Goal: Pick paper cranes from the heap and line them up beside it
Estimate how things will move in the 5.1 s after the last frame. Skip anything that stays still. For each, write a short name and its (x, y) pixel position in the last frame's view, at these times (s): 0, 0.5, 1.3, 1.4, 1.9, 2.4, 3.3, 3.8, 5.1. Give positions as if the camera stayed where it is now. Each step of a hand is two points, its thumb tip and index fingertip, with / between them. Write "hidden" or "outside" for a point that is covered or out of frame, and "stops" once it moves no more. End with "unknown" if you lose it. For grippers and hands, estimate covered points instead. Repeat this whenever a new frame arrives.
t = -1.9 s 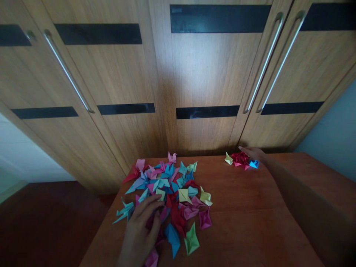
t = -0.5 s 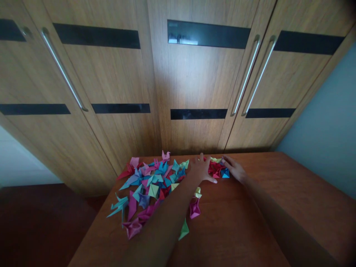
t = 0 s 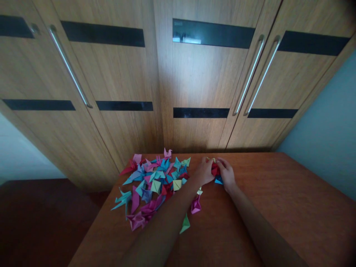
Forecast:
bunch of mostly red paper cranes: (215, 170) (178, 166) hidden hidden hidden hidden hidden hidden hidden
handful of mixed-colour paper cranes: hidden hidden (190, 199) (191, 200) (193, 203) (170, 178) hidden hidden hidden
left hand: (215, 175)/(216, 164) (173, 176)/(178, 159) (196, 239)/(193, 200) (192, 229)/(193, 200) (187, 221)/(197, 202) (161, 191)/(169, 169) (142, 195)/(153, 181) (142, 195)/(153, 182) (205, 239)/(208, 239)
right hand: (218, 162)/(216, 159) (185, 158)/(180, 155) (196, 180)/(194, 173) (193, 184)/(191, 176) (200, 193)/(198, 187) (178, 165)/(173, 159) (185, 161)/(184, 158) (190, 164)/(187, 162) (198, 192)/(192, 190)

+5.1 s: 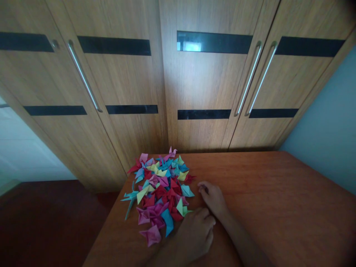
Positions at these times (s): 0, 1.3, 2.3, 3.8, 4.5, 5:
left hand: (211, 231)/(214, 231) (214, 237)/(219, 237) stops

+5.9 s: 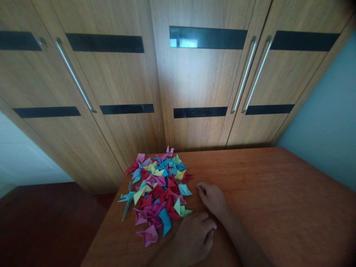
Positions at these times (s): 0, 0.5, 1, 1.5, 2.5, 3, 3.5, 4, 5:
left hand: (210, 233)/(216, 232) (210, 233)/(216, 232) (210, 233)/(216, 233) (210, 233)/(216, 233) (209, 232)/(216, 232) (209, 232)/(216, 233) (209, 231)/(216, 233) (209, 231)/(216, 233) (177, 198)/(183, 193)

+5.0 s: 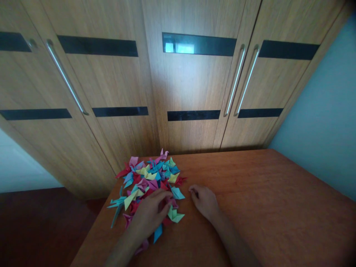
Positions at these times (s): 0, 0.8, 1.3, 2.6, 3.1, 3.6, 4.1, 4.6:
light green paper crane: (175, 216) (177, 201) (179, 196) (188, 155) stops
left hand: (169, 202)/(175, 197) (166, 199)/(169, 201) (168, 198)/(171, 195) (190, 159)/(188, 159) (190, 158)/(189, 159) (190, 157)/(188, 158) (189, 157)/(188, 156) (183, 199)/(182, 189)
right hand: (194, 191)/(189, 192) (190, 186)/(186, 189) (185, 194)/(185, 197) (196, 184)/(192, 186) (197, 184)/(193, 186) (196, 184)/(193, 186) (197, 184)/(193, 186) (195, 187)/(192, 189)

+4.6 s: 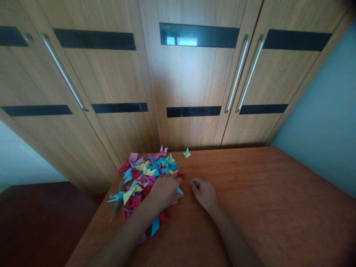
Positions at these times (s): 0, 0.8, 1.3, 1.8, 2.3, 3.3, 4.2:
light blue paper crane: (180, 191) (177, 178) (179, 184) (178, 187) (198, 163) (192, 154) (192, 153)
left hand: (181, 195)/(180, 186) (173, 177)/(175, 174) (174, 183)/(177, 180) (173, 184)/(176, 185) (172, 186)/(178, 186) (173, 191)/(180, 189) (166, 188)/(170, 190)
right hand: (194, 184)/(191, 186) (188, 182)/(183, 183) (186, 184)/(185, 183) (184, 187)/(182, 189) (201, 167)/(202, 170) (194, 157)/(198, 158) (197, 176)/(195, 179)

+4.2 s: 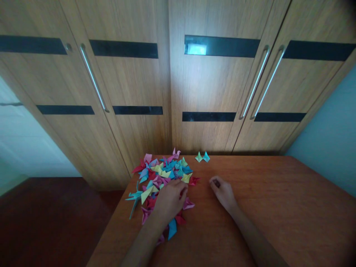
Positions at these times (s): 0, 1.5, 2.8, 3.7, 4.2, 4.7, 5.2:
pink paper crane: (188, 204) (193, 189) (203, 194) (217, 157) stops
left hand: (184, 190)/(188, 192) (185, 188)/(187, 189) (196, 192)/(196, 192) (218, 158)/(219, 159) (220, 159)/(218, 157) (214, 155)/(215, 156) (188, 182)/(192, 179)
right hand: (211, 181)/(209, 183) (208, 185)/(205, 183) (210, 185)/(208, 193) (209, 187)/(205, 189) stops

